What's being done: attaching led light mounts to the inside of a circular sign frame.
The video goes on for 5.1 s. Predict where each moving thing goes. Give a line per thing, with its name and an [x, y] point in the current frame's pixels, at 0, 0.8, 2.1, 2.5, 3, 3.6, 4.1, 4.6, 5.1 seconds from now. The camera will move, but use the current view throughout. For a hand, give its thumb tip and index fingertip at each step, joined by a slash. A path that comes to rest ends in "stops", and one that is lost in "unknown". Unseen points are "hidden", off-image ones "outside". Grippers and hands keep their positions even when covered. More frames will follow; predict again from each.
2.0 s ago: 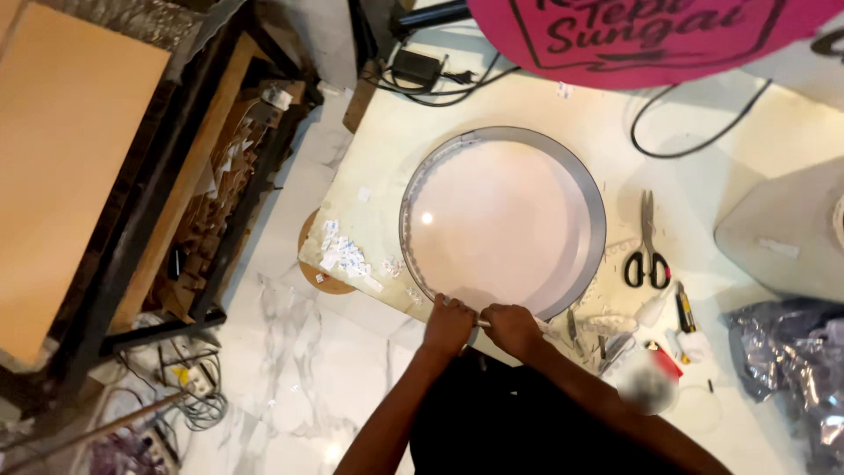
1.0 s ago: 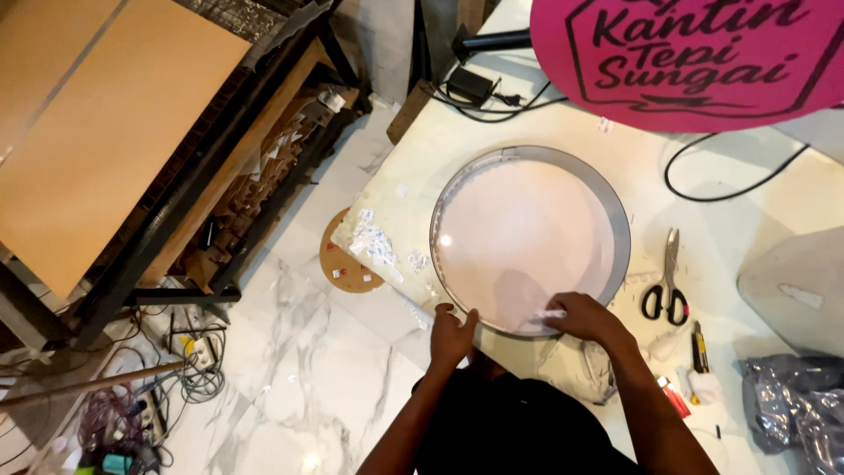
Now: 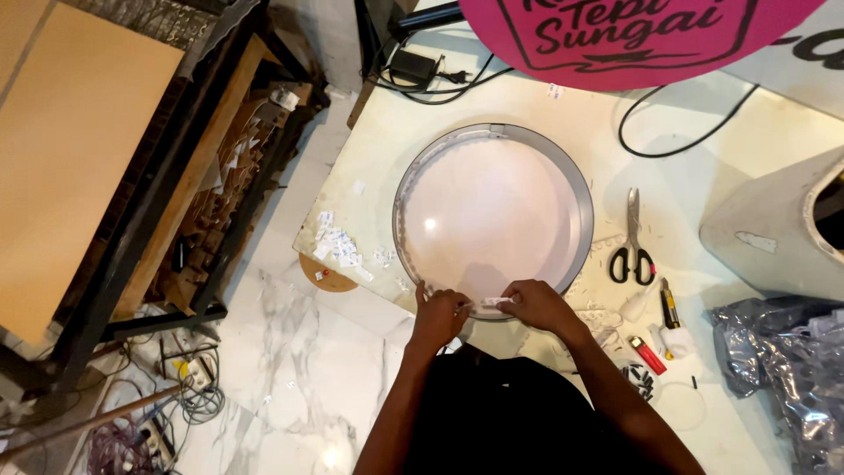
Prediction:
left hand: [467, 309]/[467, 303] [467, 308]/[465, 306] [497, 311]/[498, 305] [495, 310]/[498, 300] [493, 314]/[494, 309] [468, 308]/[469, 299] [372, 278]/[364, 265] [439, 287]/[438, 272] [464, 307]/[465, 304]

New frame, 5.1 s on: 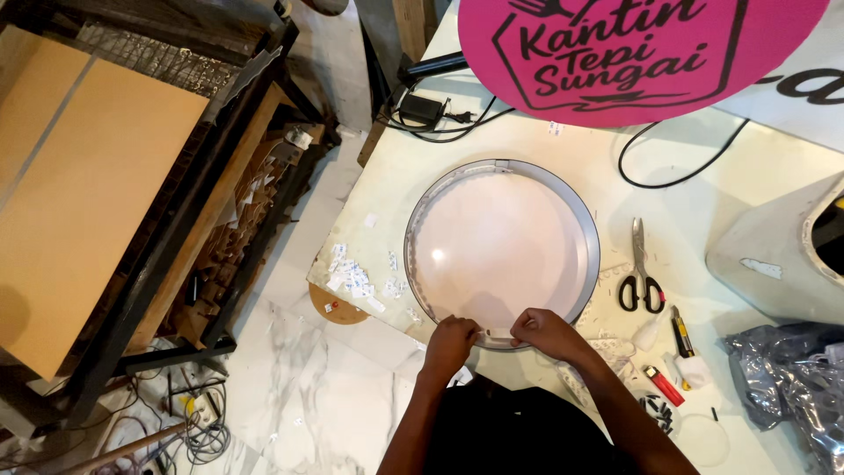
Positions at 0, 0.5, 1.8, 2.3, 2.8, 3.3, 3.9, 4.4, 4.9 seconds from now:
left hand: [477, 335]/[477, 332] [462, 329]/[460, 325] [471, 331]/[477, 334] [472, 327]/[478, 331] [473, 324]/[474, 329] [476, 337]/[471, 338] [476, 337]/[471, 318] [480, 341]/[477, 332] [475, 346]/[471, 340]
right hand: [510, 332]/[513, 334] [515, 329]/[519, 333] [516, 330]/[521, 324] [520, 331]/[512, 330] [508, 335]/[503, 335] [509, 335]/[501, 334] [504, 339]/[497, 340] stops

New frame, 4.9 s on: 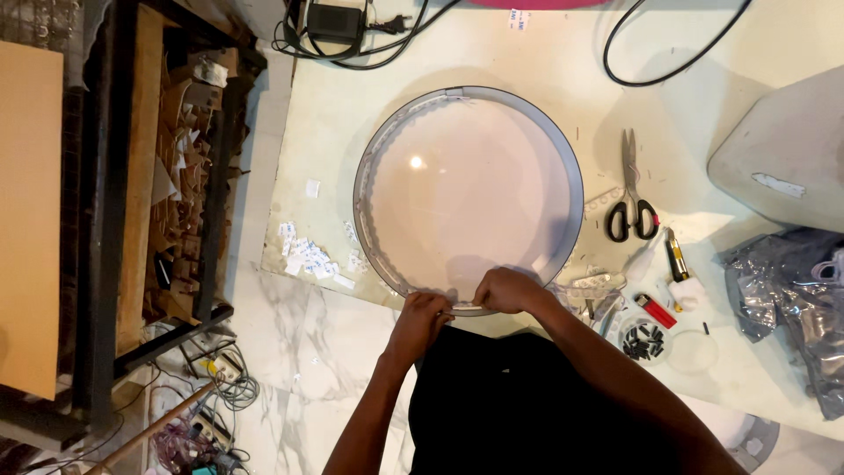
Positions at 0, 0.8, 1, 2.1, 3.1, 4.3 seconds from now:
string of white LED modules: [463, 306] [470, 309] [471, 309] [471, 311] [505, 295] [482, 282]
left hand: [453, 317]/[448, 312] [461, 308]/[464, 305] [461, 309]/[465, 306] [465, 315]/[462, 302] [391, 293]/[381, 292] [484, 290]/[477, 277]
right hand: [484, 305]/[475, 308] [474, 314]/[476, 306] [472, 312]/[473, 306] [479, 317]/[474, 300] [519, 292]/[522, 286] [492, 280]/[488, 280]

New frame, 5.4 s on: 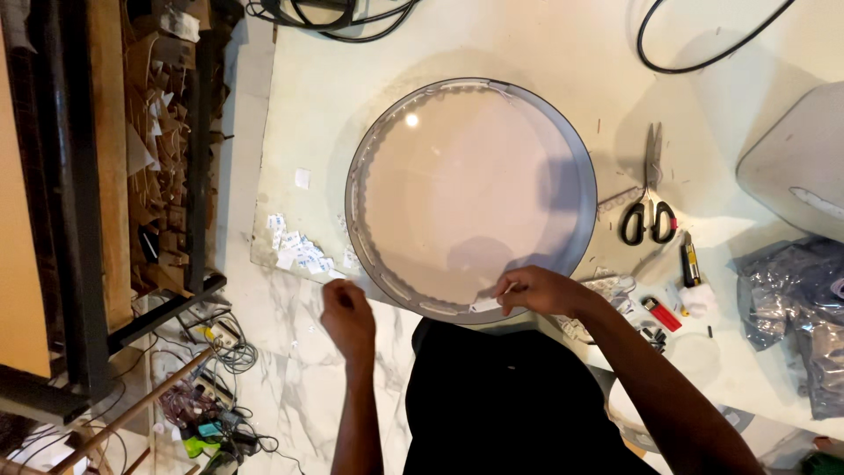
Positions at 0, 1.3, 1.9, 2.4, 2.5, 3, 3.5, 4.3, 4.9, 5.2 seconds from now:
left hand: [347, 286]/[347, 284] [469, 305]/[476, 303] [464, 315]/[468, 313] [462, 325]/[462, 307] [461, 324]/[457, 303] [469, 324]/[464, 319] [467, 327]/[468, 320] [467, 328]/[463, 318] [468, 328]/[467, 306] [471, 327]/[468, 319]

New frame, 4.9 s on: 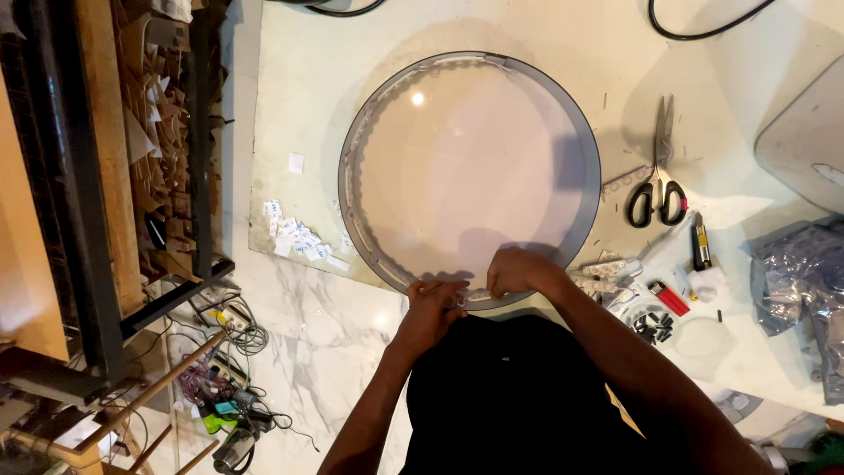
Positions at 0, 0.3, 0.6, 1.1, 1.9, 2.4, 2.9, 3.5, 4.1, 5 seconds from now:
string of white LED modules: [477, 294] [478, 295] [481, 295] [481, 296] [479, 301] [487, 295] [514, 297] [476, 315] [490, 313] [487, 308]
left hand: [468, 314]/[468, 292] [471, 312]/[468, 304] [467, 313]/[472, 302] [468, 309]/[471, 299] [469, 315]/[471, 308] [474, 303]/[474, 298] [484, 316]/[474, 312] [431, 314]/[428, 304] [428, 299]/[386, 273] [485, 315]/[483, 310]
right hand: [489, 295]/[485, 293] [491, 295]/[484, 293] [498, 296]/[488, 292] [505, 294]/[492, 292] [495, 296]/[489, 291] [501, 298]/[491, 283] [537, 312]/[547, 292] [492, 319]/[489, 315] [493, 328]/[510, 313] [490, 316]/[484, 307]

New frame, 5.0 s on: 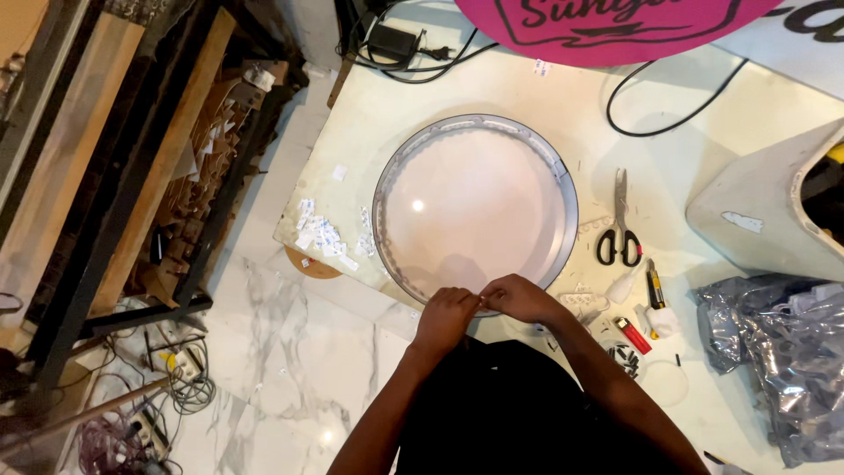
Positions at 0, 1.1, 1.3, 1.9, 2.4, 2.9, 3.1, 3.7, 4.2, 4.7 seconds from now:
string of white LED modules: [481, 300] [472, 307] [468, 305] [473, 298] [469, 295] [466, 303] [461, 305] stops
left hand: [478, 308]/[477, 304] [372, 287]/[371, 284] [354, 270]/[353, 267] [445, 300]/[450, 288] [446, 303]/[447, 303] [450, 311]/[452, 293] [446, 306]/[439, 273] [450, 305]/[442, 293] [450, 308]/[442, 303] [451, 312]/[455, 300]
right hand: [484, 301]/[479, 299] [488, 314]/[482, 307] [486, 307]/[480, 307] [489, 299]/[483, 296] [487, 299]/[479, 289] [481, 303]/[477, 304] [479, 305]/[475, 306] [472, 305]/[465, 306] stops

